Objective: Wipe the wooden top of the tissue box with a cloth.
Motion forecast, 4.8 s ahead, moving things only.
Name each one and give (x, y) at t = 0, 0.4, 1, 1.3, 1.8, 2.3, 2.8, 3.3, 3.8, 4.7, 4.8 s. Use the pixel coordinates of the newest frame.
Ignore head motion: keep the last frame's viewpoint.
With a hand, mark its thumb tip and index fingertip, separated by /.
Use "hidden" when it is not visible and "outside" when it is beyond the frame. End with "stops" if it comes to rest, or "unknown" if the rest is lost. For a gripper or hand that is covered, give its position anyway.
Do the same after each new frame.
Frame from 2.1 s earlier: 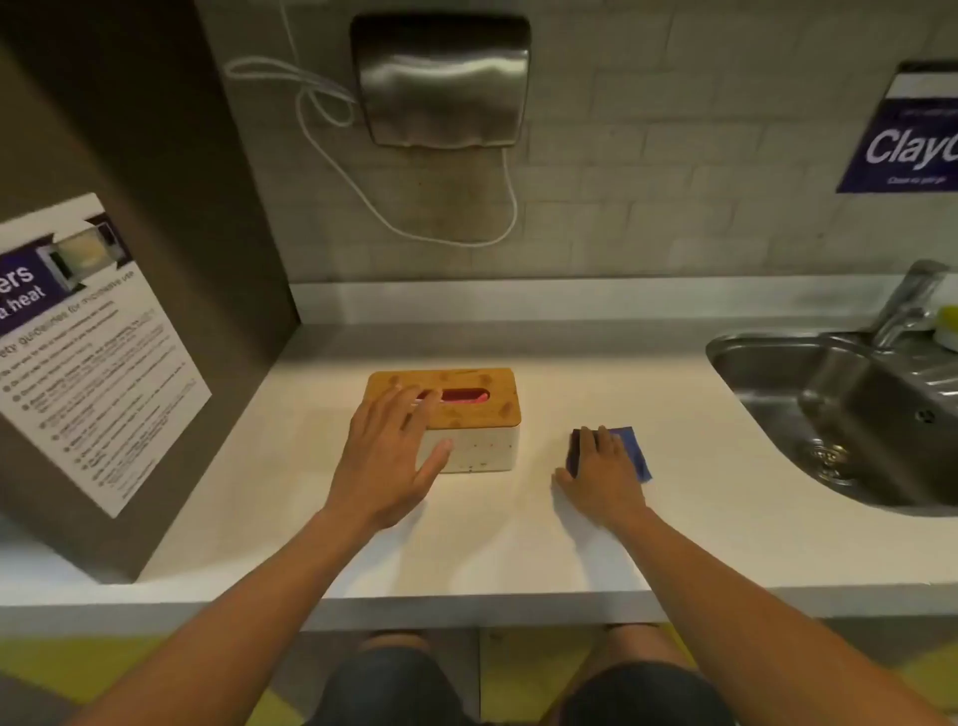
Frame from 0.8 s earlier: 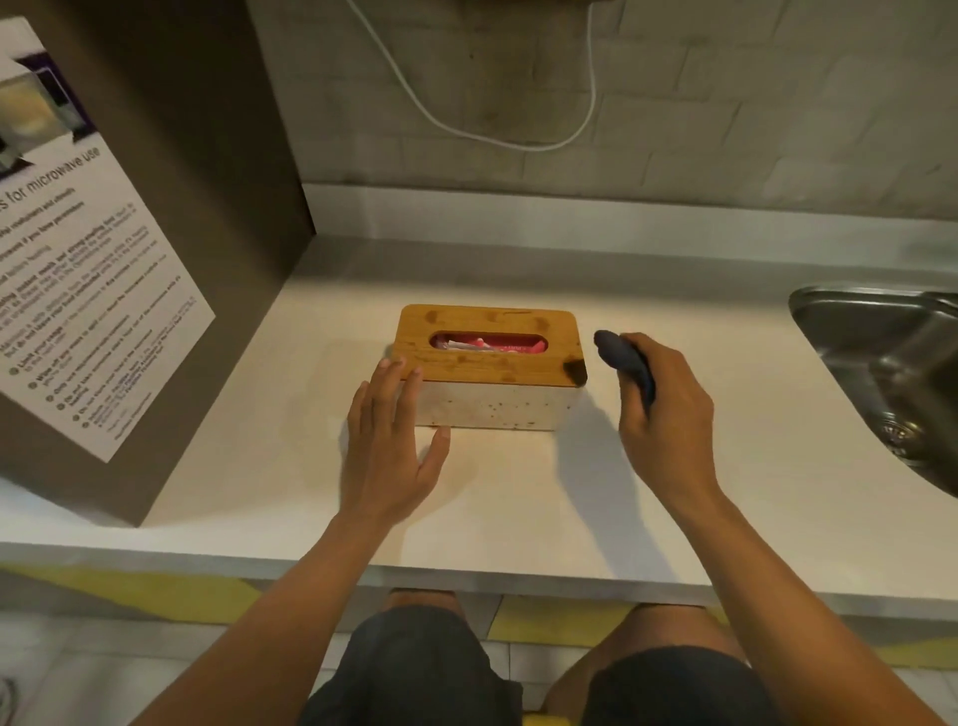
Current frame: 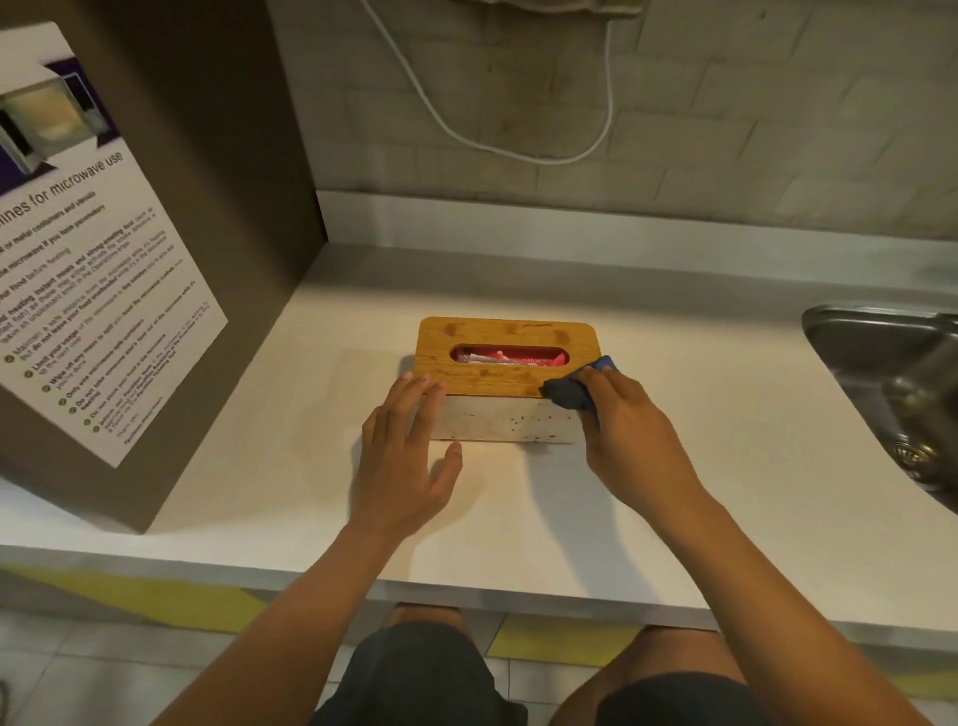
blue cloth: (578, 385) (564, 384) (564, 384) (565, 386) (547, 391) (547, 388) (542, 390) (543, 387) (515, 380) stops
left hand: (459, 444)/(435, 381) (457, 427)/(439, 376) (484, 419)/(470, 321) (458, 417)/(459, 311) (456, 416)/(464, 318) (461, 414)/(464, 317) (460, 415)/(464, 318) (459, 414)/(462, 316) (461, 407)/(428, 306) (466, 404)/(437, 315) (464, 404)/(437, 315)
right hand: (582, 412)/(570, 390) (566, 414)/(555, 389) (565, 410)/(552, 389) (565, 409)/(550, 388) (544, 426)/(524, 402) (546, 417)/(528, 398) (556, 415)/(535, 399) (558, 412)/(538, 399) (517, 400)/(507, 386) (517, 408)/(505, 396) (518, 397)/(508, 387)

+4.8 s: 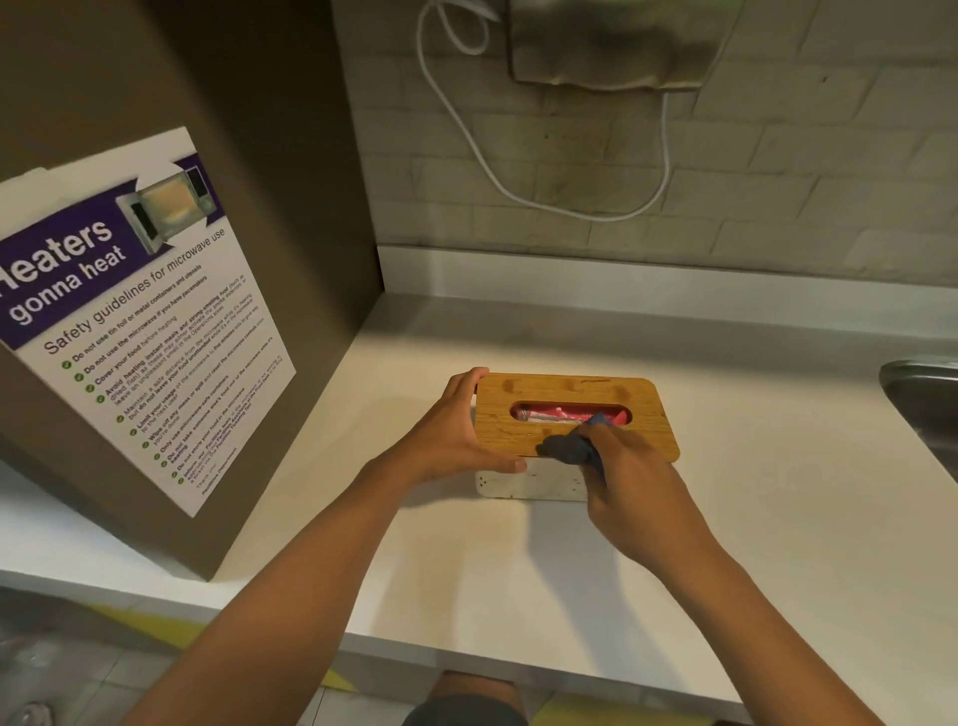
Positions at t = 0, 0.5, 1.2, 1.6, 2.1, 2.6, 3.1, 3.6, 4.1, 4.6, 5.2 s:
blue cloth: (579, 446) (556, 438) (543, 448) (586, 487) (523, 507) (462, 426) (484, 443) (478, 448) (481, 440) (481, 424) (487, 391)
left hand: (523, 464)/(494, 371) (521, 464)/(493, 370) (523, 465)/(483, 365) (538, 476)/(505, 423) (537, 498)/(530, 486) (482, 436)/(461, 440) (494, 484)/(506, 436) (476, 492)/(501, 444) (480, 490)/(500, 442) (483, 456)/(498, 422) (488, 423)/(509, 402)
right hand: (581, 461)/(571, 451) (566, 454)/(555, 444) (553, 457)/(538, 431) (603, 469)/(590, 442) (553, 477)/(534, 459) (578, 462)/(578, 429) (568, 460)/(575, 426) stops

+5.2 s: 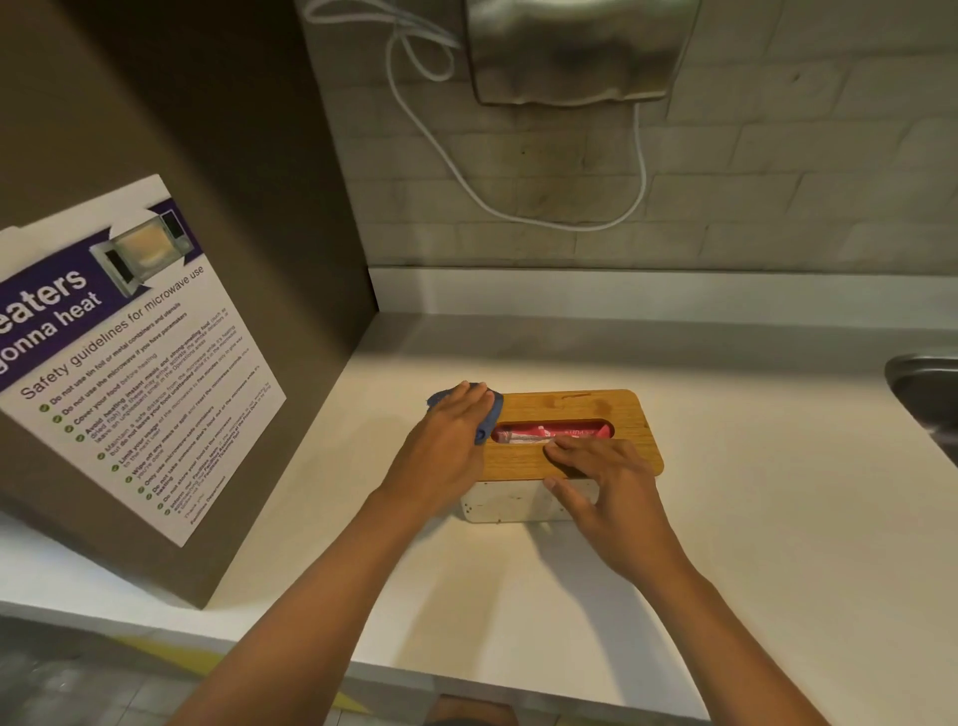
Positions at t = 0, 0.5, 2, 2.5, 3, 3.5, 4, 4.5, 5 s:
blue cloth: (470, 409) (472, 405) (512, 399) (517, 396) (517, 395) (516, 395) (520, 399) (573, 441) (675, 434)
left hand: (471, 441)/(492, 418) (490, 435)/(502, 394) (523, 431)/(550, 391) (533, 426)/(551, 387) (537, 416)/(557, 378) (531, 441)/(536, 418) (512, 403)/(545, 390) (568, 414)/(576, 396) (552, 449)/(519, 386)
right hand: (549, 477)/(552, 445) (549, 476)/(552, 445) (559, 480)/(557, 449) (560, 479)/(557, 448) (561, 479)/(557, 450) (561, 477)/(556, 449) (568, 469)/(566, 430) (572, 440)/(572, 420) (678, 450)/(671, 421)

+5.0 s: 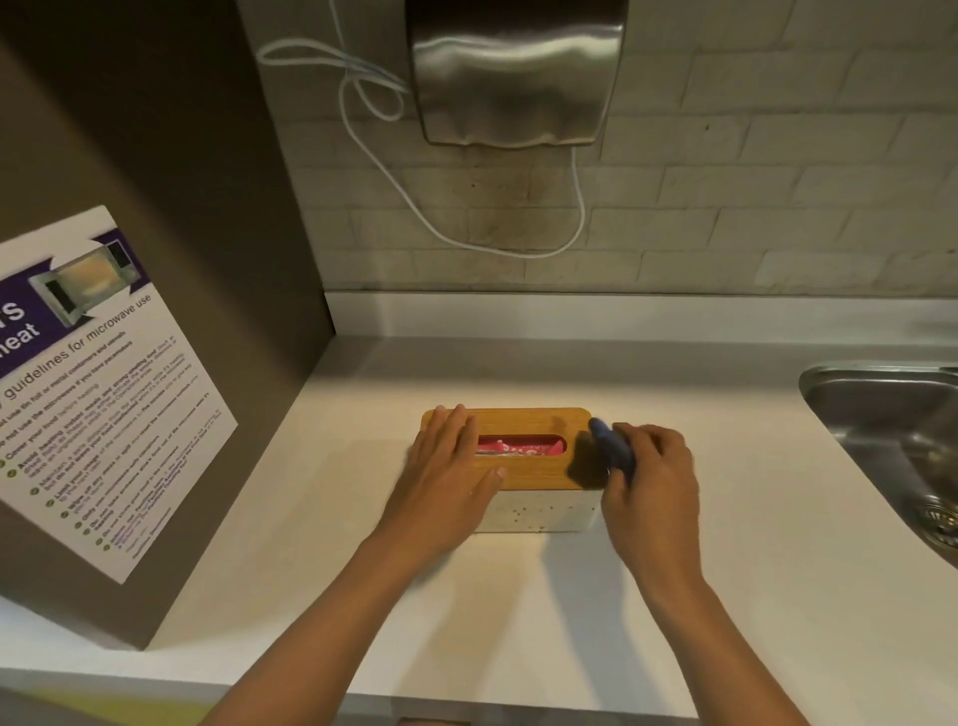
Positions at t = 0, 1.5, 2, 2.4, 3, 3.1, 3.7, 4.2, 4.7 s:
blue cloth: (611, 446) (565, 416) (568, 418) (576, 422) (559, 415) (562, 418) (532, 419) (520, 418) (509, 415)
left hand: (501, 465)/(471, 406) (496, 462)/(469, 416) (497, 463)/(469, 416) (497, 463)/(469, 416) (496, 463)/(469, 416) (497, 463)/(470, 416) (495, 464)/(470, 414) (448, 464)/(421, 416) (445, 464)/(419, 420)
right hand: (614, 460)/(607, 434) (562, 439)/(553, 438) (565, 439)/(554, 437) (553, 442)/(542, 436) (564, 435)/(545, 427) (551, 426)/(538, 419) (510, 439)/(501, 422) (524, 436)/(502, 436) (515, 427)/(497, 420)

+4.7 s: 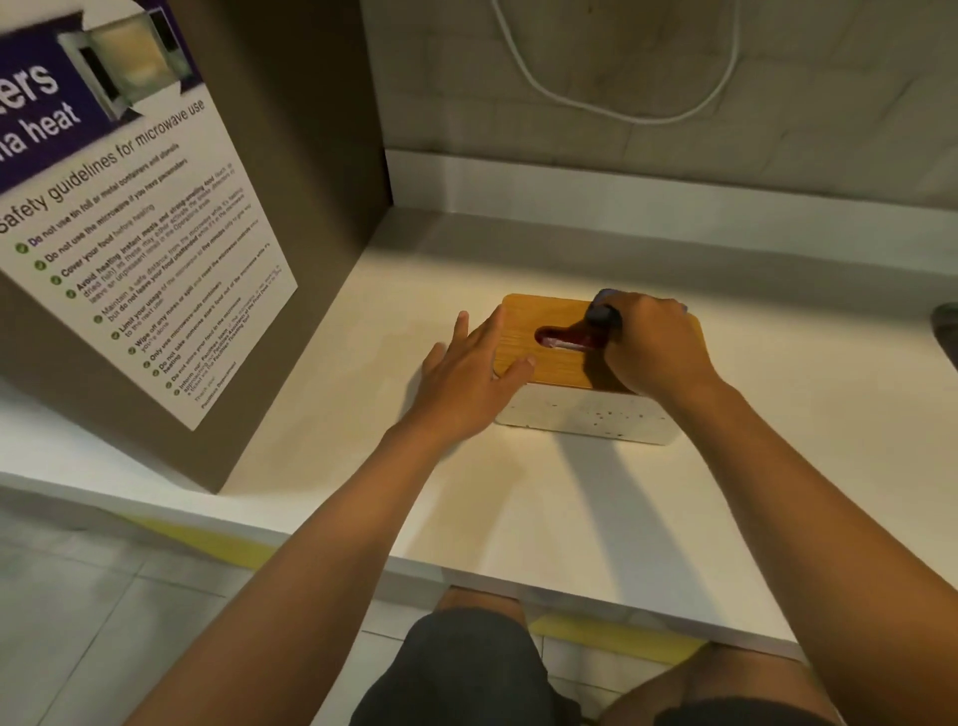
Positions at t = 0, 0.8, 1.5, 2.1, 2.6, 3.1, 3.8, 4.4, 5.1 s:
blue cloth: (608, 308) (522, 325) (538, 377) (685, 377) (603, 374) (688, 380) (677, 372) stops
left hand: (530, 353)/(501, 302) (528, 360)/(499, 309) (534, 388)/(482, 308) (523, 410)/(518, 331) (509, 405)/(521, 335) (516, 409)/(521, 343) (510, 413)/(519, 341) (535, 416)/(534, 341) (578, 410)/(583, 338)
right hand: (614, 322)/(591, 312) (530, 346)/(498, 339) (569, 401)/(521, 392) (645, 400)/(619, 377) (583, 402)/(559, 374) (645, 403)/(619, 381) (686, 402)/(655, 372) (696, 382)/(675, 369) (705, 379)/(678, 361)

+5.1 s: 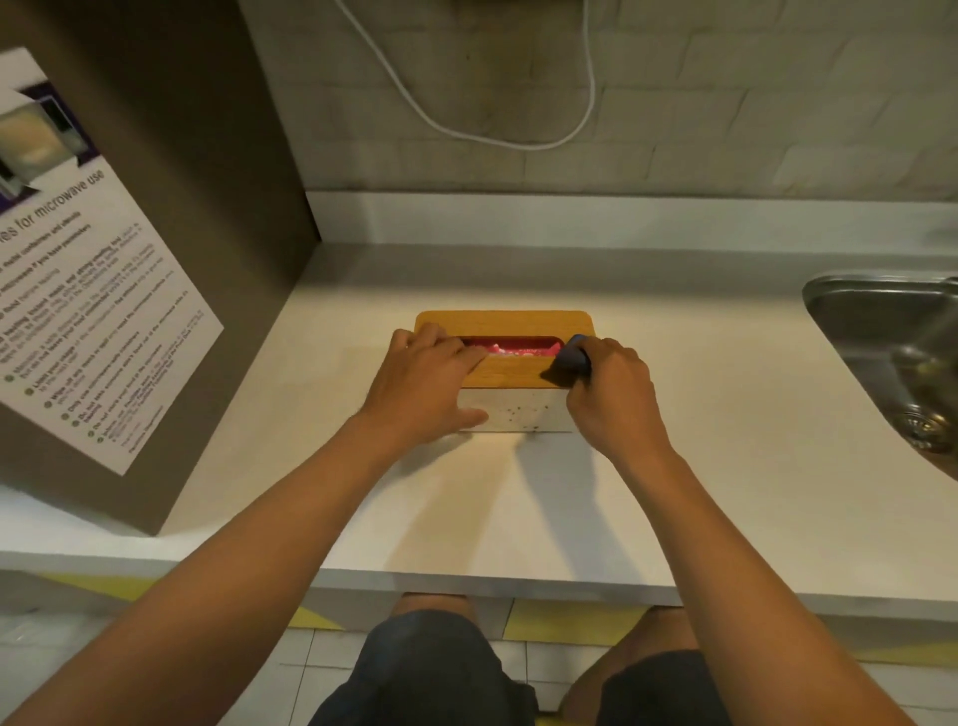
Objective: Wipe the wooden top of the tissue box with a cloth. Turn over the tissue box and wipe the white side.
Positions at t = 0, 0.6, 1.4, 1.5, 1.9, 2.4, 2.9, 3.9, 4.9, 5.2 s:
blue cloth: (570, 361) (604, 340) (588, 331) (587, 326) (586, 311) (551, 316) (589, 341) (588, 356) (547, 380) (582, 339)
left hand: (489, 409)/(488, 345) (481, 371)/(492, 337) (478, 340)/(495, 335) (477, 339)/(491, 331) (473, 427)/(452, 324) (463, 412)/(455, 313) (457, 417)/(458, 316) (467, 419)/(458, 319) stops
right hand: (588, 367)/(566, 355) (606, 349)/(589, 317) (535, 407)/(533, 340) (534, 406)/(532, 340) (531, 401)/(526, 324) (551, 345)/(541, 286) (596, 383)/(597, 333) (562, 400)/(562, 351) (524, 422)/(518, 374) (551, 371)/(549, 329)

